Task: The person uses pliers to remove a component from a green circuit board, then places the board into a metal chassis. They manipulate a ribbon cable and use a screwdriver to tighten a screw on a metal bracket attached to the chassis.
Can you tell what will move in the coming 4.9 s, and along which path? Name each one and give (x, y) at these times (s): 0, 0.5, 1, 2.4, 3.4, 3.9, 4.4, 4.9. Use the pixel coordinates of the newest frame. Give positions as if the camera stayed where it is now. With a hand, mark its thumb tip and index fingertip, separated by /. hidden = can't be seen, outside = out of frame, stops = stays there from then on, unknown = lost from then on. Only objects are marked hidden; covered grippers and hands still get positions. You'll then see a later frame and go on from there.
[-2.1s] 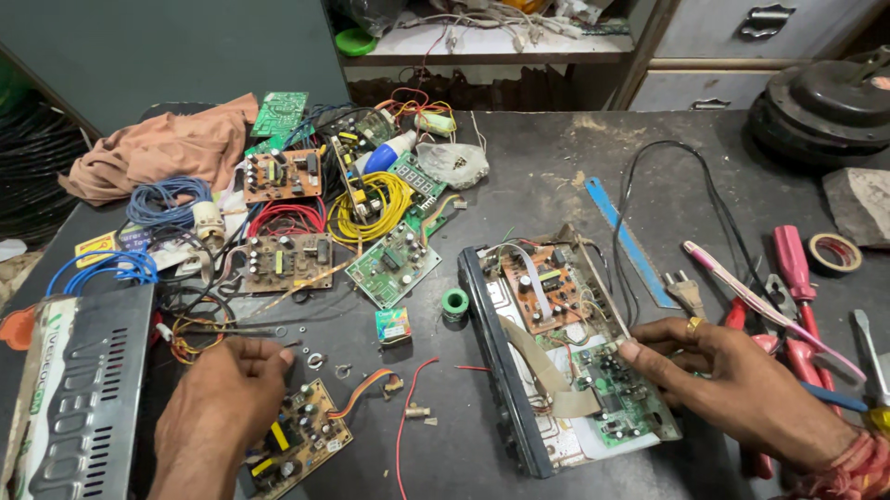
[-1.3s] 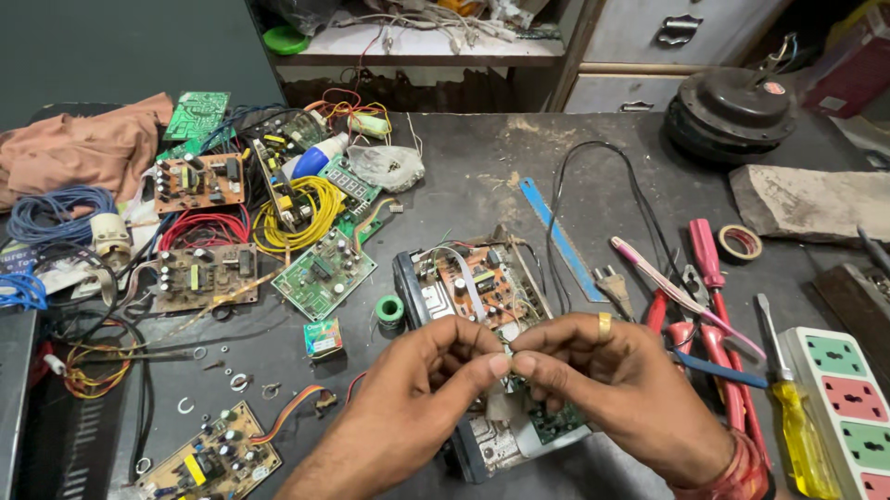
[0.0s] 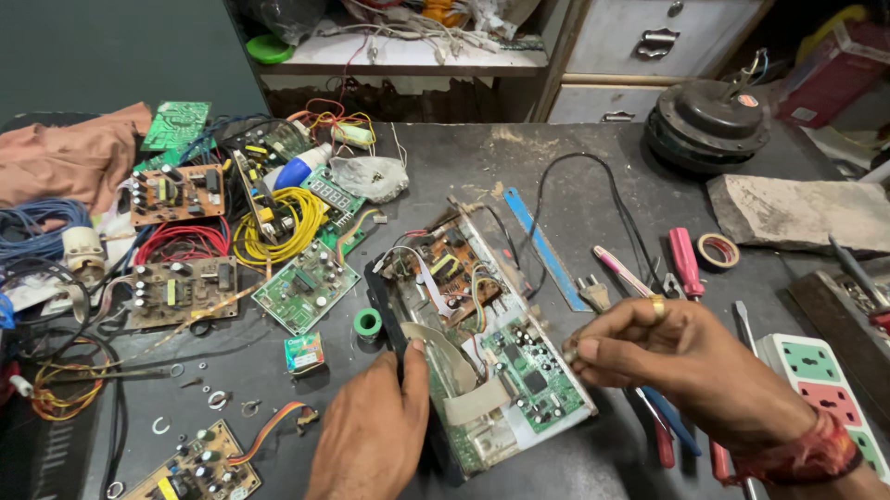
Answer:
open metal set-top box chassis with circuit boards: (480, 340) (474, 334) (479, 334) (437, 314) (450, 299) (437, 293) (458, 321) (451, 316)
small metal nut: (569, 350) (560, 349) (545, 371) hidden hidden hidden hidden hidden
left hand: (414, 347)/(403, 380) (401, 337)/(398, 367) (415, 342)/(401, 363) (449, 331)/(444, 365) (472, 323)/(473, 361) (458, 321)/(466, 346) (411, 357)/(403, 361) (407, 409)/(407, 394)
right hand: (593, 349)/(584, 350) (582, 364)/(564, 336) (559, 392)/(538, 360) (553, 340)/(537, 347) (483, 438)/(433, 439) (486, 437)/(498, 402) (535, 375)/(534, 337) (562, 383)/(539, 325)

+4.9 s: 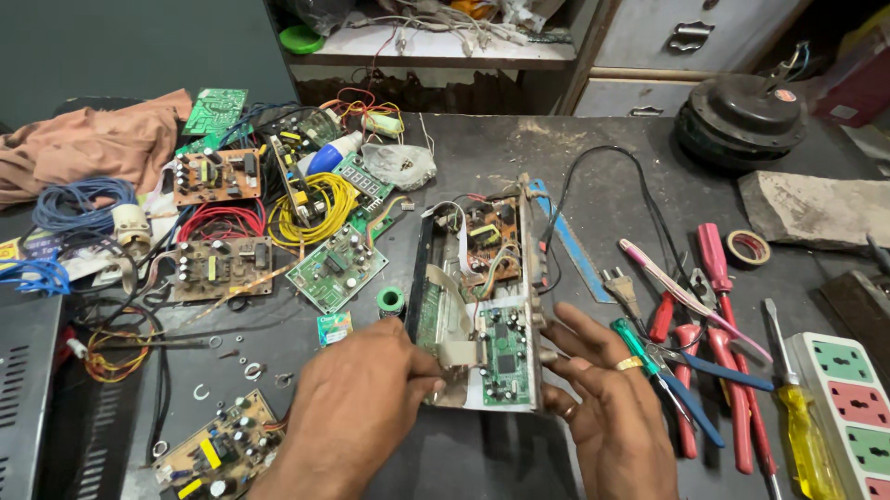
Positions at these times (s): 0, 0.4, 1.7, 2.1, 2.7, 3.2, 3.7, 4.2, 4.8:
open metal set-top box chassis with circuit boards: (478, 300) (479, 300) (476, 291) (473, 289) (472, 276) stops
small metal nut: hidden hidden (535, 354) (542, 340) (558, 318) (536, 333) (538, 333) (539, 340) (537, 340)
left hand: (434, 388)/(433, 374) (432, 394)/(432, 382) (525, 356)/(528, 359) (530, 356)/(514, 334) (525, 345)/(501, 290) (526, 352)/(508, 292) (530, 353)/(505, 293) (530, 360)/(506, 299) (530, 360)/(506, 300)
right hand: (587, 369)/(565, 313) (586, 381)/(559, 309) (549, 372)/(535, 345) (561, 348)/(552, 341) (580, 338)/(573, 319) (552, 349)/(546, 330) (554, 353)/(543, 325) (556, 360)/(543, 331) (558, 361)/(542, 332)

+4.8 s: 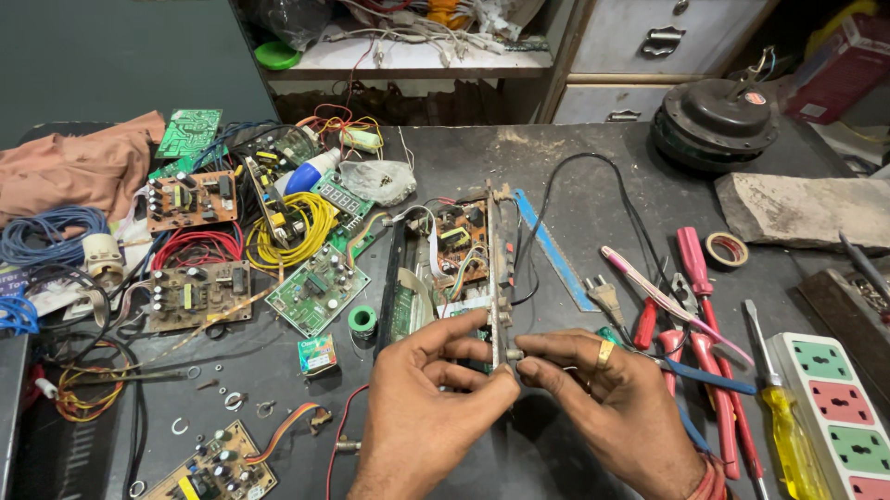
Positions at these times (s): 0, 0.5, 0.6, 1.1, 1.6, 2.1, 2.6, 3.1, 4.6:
left hand: (507, 377)/(484, 315) (516, 381)/(491, 319) (516, 383)/(491, 320) (513, 385)/(491, 326) (515, 383)/(490, 325) (516, 383)/(490, 323) (521, 385)/(497, 327) stops
right hand: (537, 374)/(521, 345) (532, 364)/(528, 375) (554, 337)/(541, 395) (596, 336)/(546, 388) (599, 323)/(534, 364) (604, 320)/(541, 357) (537, 357)/(525, 387) (554, 345)/(541, 399) (550, 349)/(544, 394)

